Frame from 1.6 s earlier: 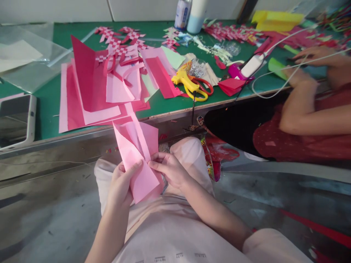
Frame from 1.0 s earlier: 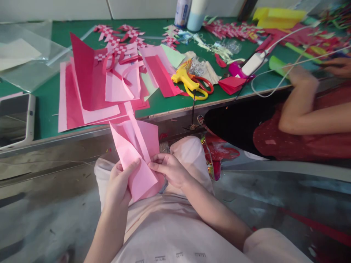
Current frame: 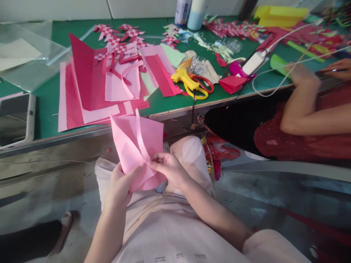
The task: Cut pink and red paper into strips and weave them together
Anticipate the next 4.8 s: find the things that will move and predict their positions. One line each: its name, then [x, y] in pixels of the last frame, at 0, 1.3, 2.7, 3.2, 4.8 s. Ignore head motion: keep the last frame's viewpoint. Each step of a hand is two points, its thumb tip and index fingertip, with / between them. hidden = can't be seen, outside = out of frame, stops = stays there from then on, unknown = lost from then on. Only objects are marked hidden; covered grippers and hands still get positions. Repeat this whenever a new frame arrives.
pink paper sheet: [136, 152] [132, 153] [131, 152] [133, 152] [125, 146]
pink paper strip: [140, 136] [143, 136] [145, 137] [147, 137] [190, 99]
left hand: [147, 163]/[141, 158] [145, 164]/[139, 156] [145, 163]/[139, 159] [147, 161]/[139, 158] [106, 149]/[105, 134]
right hand: [146, 164]/[150, 163] [149, 164]/[152, 163] [153, 170]/[155, 170] [156, 171]/[157, 172] [198, 106]/[195, 113]

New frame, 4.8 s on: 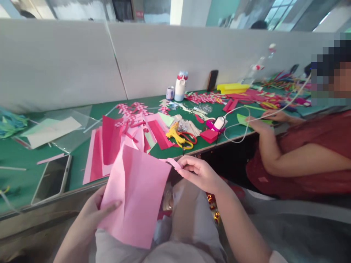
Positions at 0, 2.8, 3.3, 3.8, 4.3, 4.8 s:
pink paper sheet: [134, 196] [100, 157] [100, 157] [100, 157] [102, 157] [104, 159]
pink paper strip: [174, 164] hidden hidden hidden [133, 144] [134, 144]

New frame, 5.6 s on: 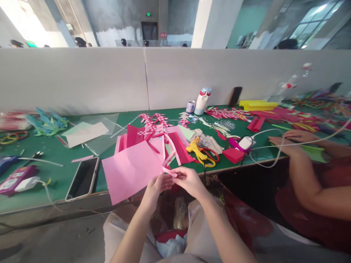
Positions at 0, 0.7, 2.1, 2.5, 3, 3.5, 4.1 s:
pink paper strip: [169, 172] [163, 186] [164, 187] [167, 176] [168, 175] [165, 174] [151, 154]
left hand: [163, 171]/[172, 177] [162, 171]/[164, 169] [164, 179]/[169, 180] [168, 182]/[169, 185] [165, 185]/[165, 185] [161, 183]/[160, 185] [151, 156]/[151, 159]
right hand: [173, 179]/[169, 172] [167, 186]/[163, 183] [164, 172]/[166, 172] [169, 166]/[171, 167] [173, 163]/[175, 165] [172, 164]/[173, 166] [173, 150]/[173, 150]

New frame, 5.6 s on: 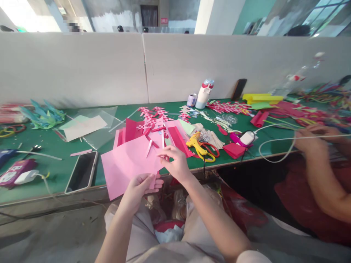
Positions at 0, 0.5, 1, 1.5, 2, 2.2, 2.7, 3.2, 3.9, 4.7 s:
pink paper strip: [155, 172] [151, 177] [156, 173] [158, 163] [160, 161] [160, 161] [159, 164] [158, 165] [160, 157] [164, 149]
left hand: [156, 174]/[160, 178] [148, 170]/[157, 175] [155, 173]/[158, 173] [159, 176]/[158, 174] [154, 172]/[155, 173] [155, 172]/[155, 173] [155, 174]/[155, 176] [153, 177]/[153, 179] [156, 166]/[156, 168] [146, 169]/[147, 168]
right hand: [159, 156]/[157, 156] [158, 168]/[155, 171] [155, 166]/[155, 171] [155, 159]/[162, 166] [156, 159]/[161, 166] [157, 159]/[161, 166] [159, 159]/[162, 163] [165, 153]/[166, 154] [163, 145]/[164, 146] [169, 136]/[171, 131]

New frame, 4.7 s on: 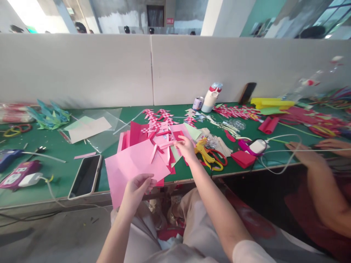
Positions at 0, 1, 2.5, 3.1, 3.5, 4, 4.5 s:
pink paper sheet: [135, 169] [139, 171] [148, 142] [154, 150] [154, 160] [150, 160] [150, 160]
left hand: [152, 178]/[152, 176] [126, 204]/[126, 213] [109, 128]/[116, 130] [140, 184]/[146, 179] [141, 190]/[146, 183] [138, 199]/[141, 192] [146, 205]/[147, 187]
right hand: [175, 142]/[177, 136] [133, 204]/[124, 200] [183, 114]/[177, 119] [182, 169]/[176, 170] [164, 185]/[161, 182] [152, 180]/[151, 181] [150, 182]/[151, 181]

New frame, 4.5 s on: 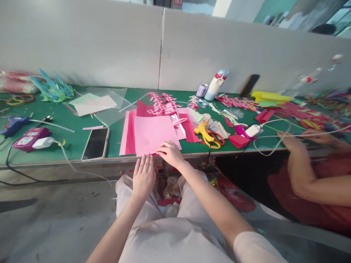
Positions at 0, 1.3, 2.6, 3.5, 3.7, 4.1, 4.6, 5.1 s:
left hand: [152, 169]/[154, 155] [151, 166]/[147, 152] [150, 164]/[144, 150] stops
right hand: [156, 152]/[156, 152] [153, 150]/[154, 152] [149, 149]/[154, 150] [150, 149]/[155, 150] [150, 149]/[154, 149] [144, 149]/[153, 150] [144, 149]/[151, 149] [144, 148]/[148, 151]

